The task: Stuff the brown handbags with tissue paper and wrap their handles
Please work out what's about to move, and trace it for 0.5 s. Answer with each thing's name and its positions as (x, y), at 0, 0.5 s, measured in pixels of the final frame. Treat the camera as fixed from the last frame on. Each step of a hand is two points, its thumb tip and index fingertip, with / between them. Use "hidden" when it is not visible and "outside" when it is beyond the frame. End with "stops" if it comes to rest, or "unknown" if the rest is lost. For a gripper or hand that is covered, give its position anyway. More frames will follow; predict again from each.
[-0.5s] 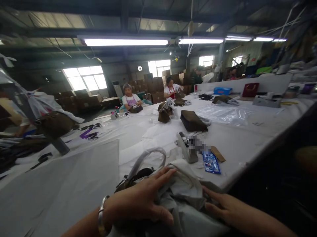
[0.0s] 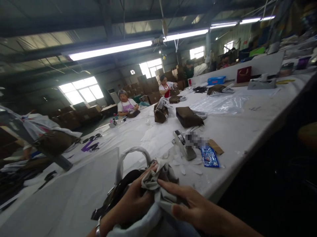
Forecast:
right hand: (168, 211)/(156, 181) (152, 185)/(139, 180)

